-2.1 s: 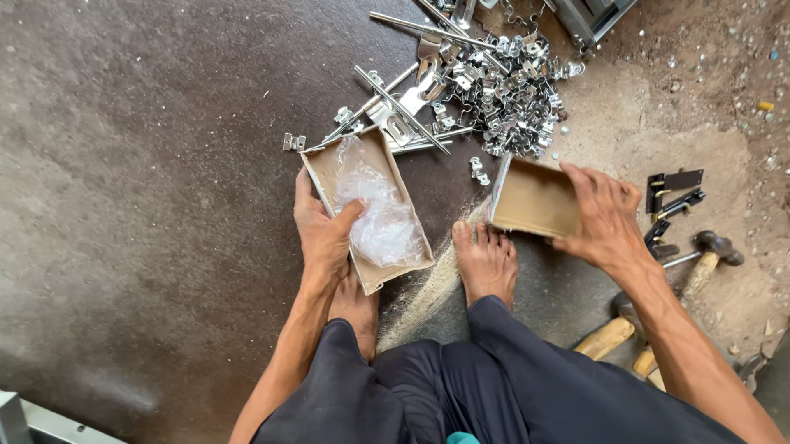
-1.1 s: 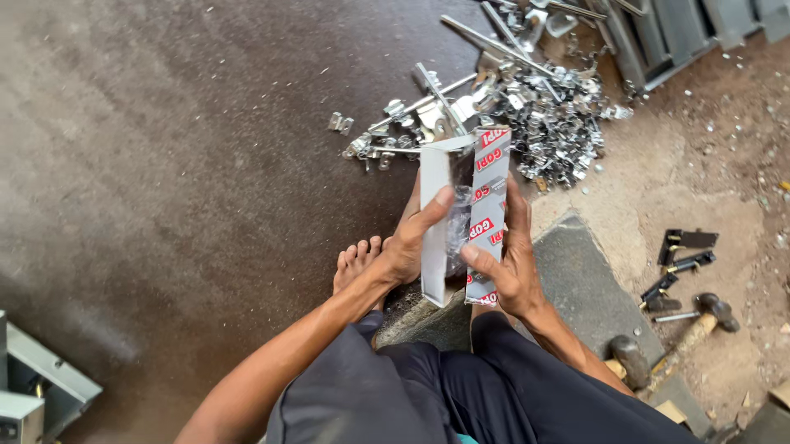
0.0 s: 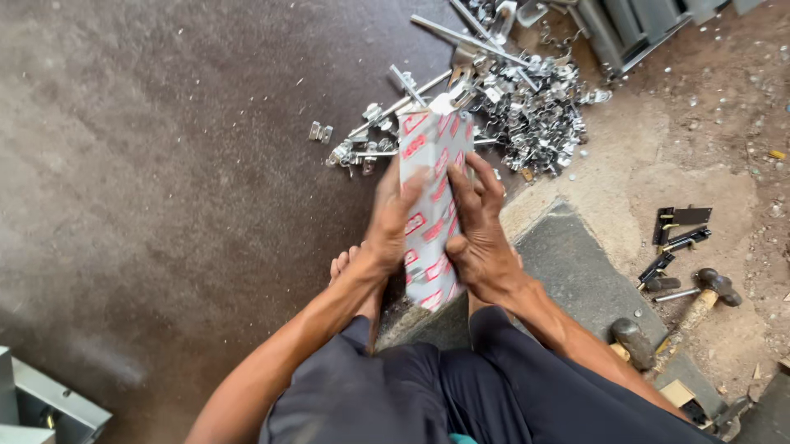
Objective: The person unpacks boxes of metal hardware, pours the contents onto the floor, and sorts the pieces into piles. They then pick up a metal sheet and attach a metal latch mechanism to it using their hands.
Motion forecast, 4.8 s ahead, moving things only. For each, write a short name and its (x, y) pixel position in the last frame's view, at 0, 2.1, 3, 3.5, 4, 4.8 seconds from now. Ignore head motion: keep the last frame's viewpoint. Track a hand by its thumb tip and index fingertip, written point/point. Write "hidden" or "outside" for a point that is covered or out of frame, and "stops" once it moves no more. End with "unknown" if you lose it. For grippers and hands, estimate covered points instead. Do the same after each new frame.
steel latch rod with hasp: (467, 44) (467, 44) (464, 72) (461, 6) outside (441, 4)
bunch of steel latch rods: (402, 101) outside outside stops
pile of small metal clips: (531, 113) (531, 113) (531, 113) (540, 105) (526, 117) (565, 105)
left hand: (429, 180)/(438, 154) outside (467, 70)/(462, 38) (450, 24)/outside outside (550, 157)/(573, 54)
right hand: (441, 236)/(452, 164) outside (535, 24)/(537, 17) (485, 69)/(483, 48) (536, 75)/(550, 70) (563, 159)/(584, 126)

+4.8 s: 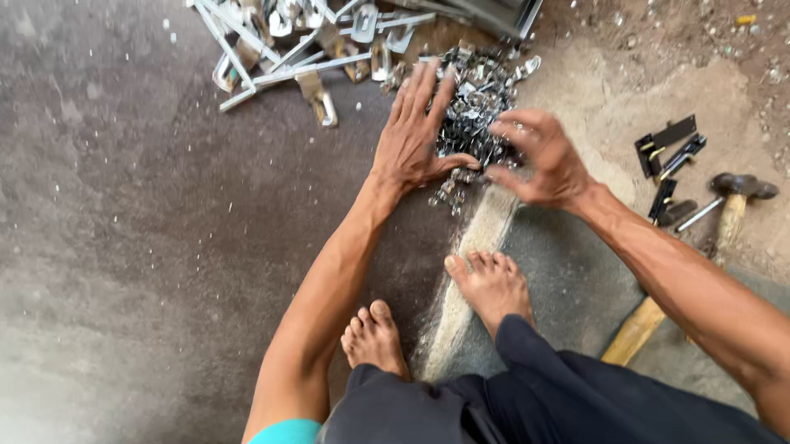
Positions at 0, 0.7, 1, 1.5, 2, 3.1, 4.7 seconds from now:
round steel bowl of rivets: hidden hidden hidden outside outside (330, 233) (330, 233)
flat metal file: hidden hidden hidden hidden hidden (341, 246) (352, 267)
left hand: (479, 170)/(446, 71) (463, 205)/(468, 112) (473, 179)/(478, 72) (535, 126)/(530, 42) (460, 187)/(458, 159) (284, 258)/(284, 246) (291, 247)/(299, 242)
right hand: (491, 168)/(495, 129) (464, 197)/(468, 142) (503, 98)/(523, 57) outside/(786, 65) outside (384, 239)/(382, 228) (366, 230)/(349, 228)

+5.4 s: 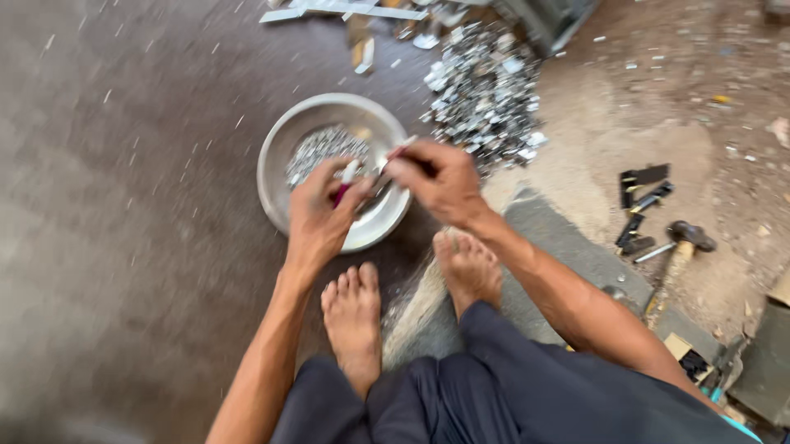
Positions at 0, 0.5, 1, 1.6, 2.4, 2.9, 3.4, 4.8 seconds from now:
pink marker with white cap: (344, 183) (328, 190) (326, 190) (323, 170) (305, 179) (294, 185) stops
dark red pencil: (405, 155) (500, 79) outside (325, 138) (279, 147) (271, 142) (286, 174) (286, 174)
flat metal file: (370, 194) (384, 182) (384, 182) (352, 211) (333, 219) stops
handful of small rivets: hidden hidden hidden hidden hidden (357, 174) hidden (388, 99)
left hand: (368, 183)/(361, 164) (357, 180)/(358, 173) (355, 182)/(345, 170) (308, 180)/(288, 150) (293, 175)/(291, 149) (290, 172)/(280, 140) (293, 198)/(307, 176) (318, 231)/(312, 217)

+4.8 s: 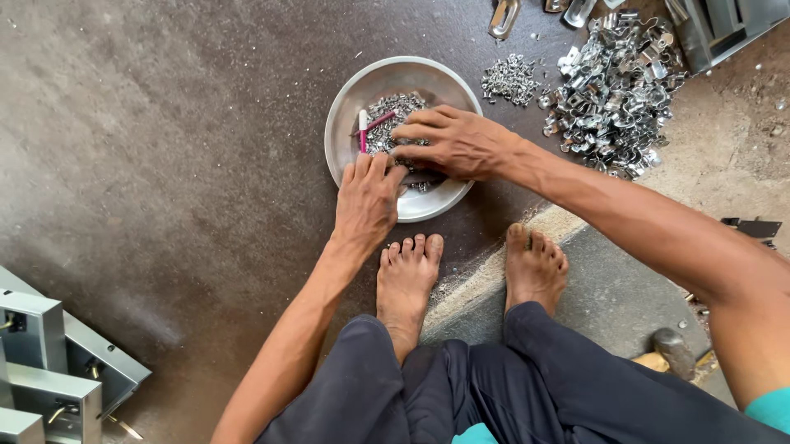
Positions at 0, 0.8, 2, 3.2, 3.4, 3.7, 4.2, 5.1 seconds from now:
round steel bowl of rivets: (404, 138) (404, 138) (404, 138) (454, 165) (494, 178) (540, 181) outside outside
dark red pencil: (379, 121) (379, 121) (379, 121) (379, 121) (379, 121) (543, 160) (570, 90) hidden
left hand: (403, 188)/(403, 172) (385, 183)/(398, 169) (666, 332)/(739, 306) (385, 164)/(379, 135) (453, 163)/(450, 134) (539, 163)/(552, 149) (559, 94)/(563, 70) outside/(573, 384)
right hand: (421, 161)/(395, 146) (423, 148)/(434, 146) (415, 101)/(421, 96) (505, 177)/(510, 159) (546, 198)/(545, 181) (588, 211)/(585, 197) (784, 242)/outside outside

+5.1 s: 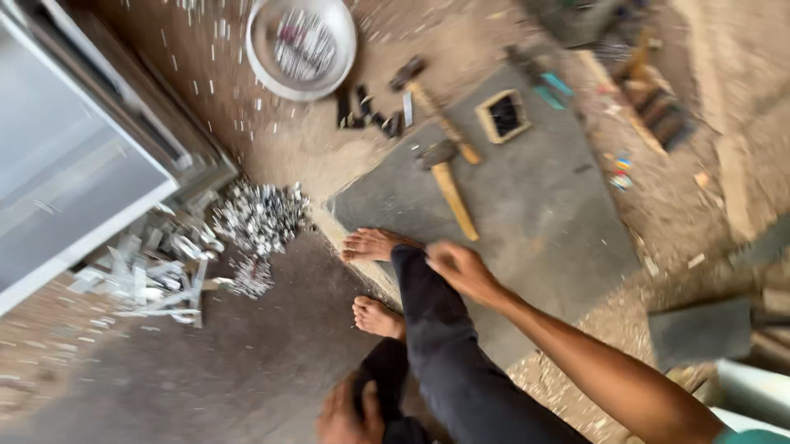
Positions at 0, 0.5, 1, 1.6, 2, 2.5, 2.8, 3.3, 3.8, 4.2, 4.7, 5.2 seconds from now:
left hand: (367, 386)/(349, 373) (639, 375)/(618, 354) outside outside outside outside outside outside outside outside outside outside
right hand: (433, 263)/(431, 253) (757, 386)/(755, 364) outside outside outside outside outside outside outside outside outside outside

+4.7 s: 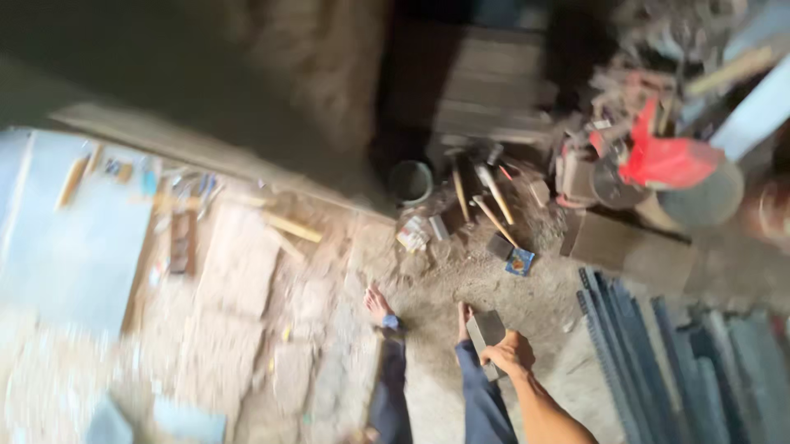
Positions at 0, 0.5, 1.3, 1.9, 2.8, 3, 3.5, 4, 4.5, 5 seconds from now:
small wooden-handled hammer: (353, 345) outside outside outside outside outside outside outside outside hidden
rectangular steel block: (489, 340) (320, 322) (1, 287) outside outside outside outside stops
left hand: (377, 407)/(380, 414) outside outside outside outside outside outside outside/(4, 230) outside outside
right hand: (485, 359)/(497, 341) (353, 411)/(370, 386) outside/(9, 282) outside outside outside outside outside outside outside

